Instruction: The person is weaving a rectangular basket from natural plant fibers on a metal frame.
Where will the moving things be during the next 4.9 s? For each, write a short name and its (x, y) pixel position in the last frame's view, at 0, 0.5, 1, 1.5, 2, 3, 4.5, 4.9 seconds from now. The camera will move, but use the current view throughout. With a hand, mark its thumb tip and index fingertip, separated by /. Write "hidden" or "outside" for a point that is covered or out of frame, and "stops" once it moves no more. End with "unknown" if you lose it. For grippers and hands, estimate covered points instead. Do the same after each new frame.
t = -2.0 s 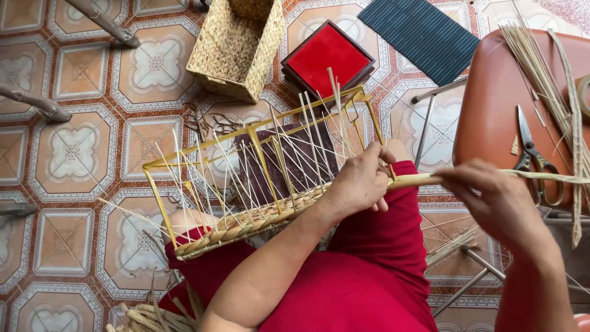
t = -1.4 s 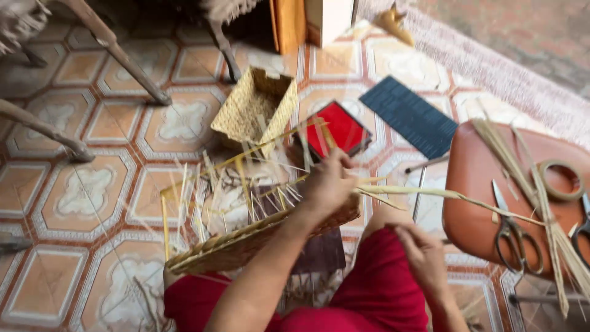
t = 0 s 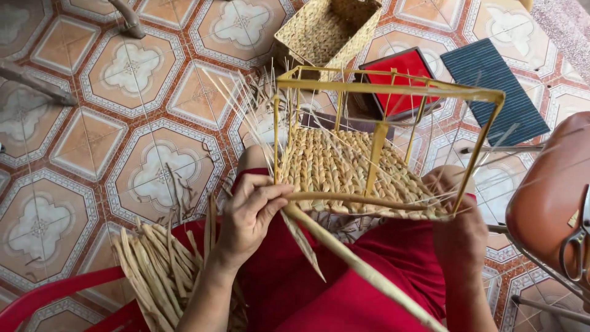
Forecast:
partly woven basket on yellow metal frame: (369, 148) (375, 104) (375, 76) (346, 9) (341, 84) (344, 155) (355, 185) (359, 187)
small dark wooden stool: (346, 129) (334, 180) (323, 188) (303, 174) (320, 150) (320, 139) stops
long pale fiber strand: (364, 269) (429, 213) (440, 122) (384, 84) (386, 176) (370, 282) (356, 302) (346, 309)
short tan fiber strand: (355, 198) (327, 144) (227, 33) outside (166, 165) (278, 222) (318, 242) (261, 236)
left hand: (288, 199)/(289, 186) (284, 158)/(293, 155) (261, 114)/(268, 109) (136, 51)/(146, 59) (239, 138)/(243, 136) (267, 209)/(274, 210) (278, 235)/(276, 233) (267, 236)/(267, 231)
right hand: (468, 209)/(450, 192) (387, 190)/(387, 183) (359, 180)/(366, 168) (317, 179)/(313, 157) (337, 199)/(322, 186) (379, 217)/(376, 207) (315, 254)/(299, 234) (286, 237)/(288, 226)

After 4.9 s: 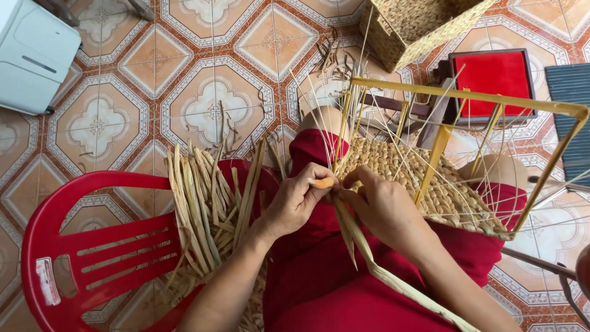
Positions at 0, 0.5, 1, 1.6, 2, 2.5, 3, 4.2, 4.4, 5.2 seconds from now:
partly woven basket on yellow metal frame: (442, 166) (442, 164) (443, 161) (445, 162) (447, 165) (446, 164) (444, 166) (448, 164) (445, 165) (446, 148)
long pale fiber strand: (387, 277) (391, 283) (389, 278) (385, 285) (465, 267) (473, 227) (468, 261) (481, 164) (481, 173) (503, 226)
short tan fiber strand: (323, 183) (396, 196) (375, 195) (404, 218) (373, 203) (371, 261) (369, 262) (402, 240) (390, 246) (405, 240)
left hand: (328, 184)/(330, 179) (347, 179)/(347, 174) (346, 194)/(359, 186) (349, 182)/(356, 177) (349, 195)/(361, 187) (357, 191)/(357, 185) (358, 195)/(358, 183) (367, 182)/(365, 175) (367, 184)/(365, 176) (383, 205)/(381, 190)
right hand: (344, 192)/(348, 184) (364, 222)/(350, 210) (391, 217)/(396, 192) (353, 251)/(361, 213) (386, 221)/(383, 210) (395, 241)/(388, 216) (387, 224)/(384, 194) (412, 213)/(399, 194) (403, 206)/(395, 189) (396, 189)/(403, 184)

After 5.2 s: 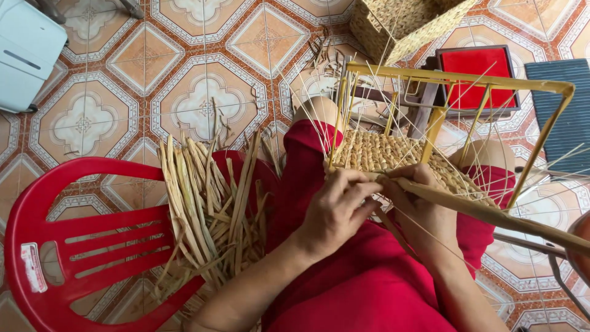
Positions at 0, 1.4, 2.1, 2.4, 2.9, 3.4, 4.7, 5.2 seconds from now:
partly woven basket on yellow metal frame: (433, 143) (431, 158) (438, 158) (433, 151) (430, 141) (430, 141) (434, 128) (436, 129)
long pale fiber strand: (489, 214) (380, 218) (390, 221) (385, 213) (423, 236) (423, 236) (437, 231) (440, 229)
short tan fiber strand: (396, 232) (386, 179) (416, 207) (411, 207) (422, 189) stops
flat dried fiber strand: (243, 187) (243, 187) (243, 187) (243, 187) (243, 187) (239, 177) hidden (567, 278)
left hand: (374, 198)/(372, 184) (366, 191)/(361, 187) (383, 199)/(381, 190) (377, 181)/(376, 179) (254, 174)/(240, 168) (245, 174)/(238, 175) (371, 188)/(371, 174) (385, 175)/(381, 170)
right hand: (387, 183)/(393, 179) (405, 212)/(398, 184) (396, 205)/(410, 198) (401, 208)/(408, 203) (446, 219)/(457, 195) (477, 218)/(500, 194) unknown

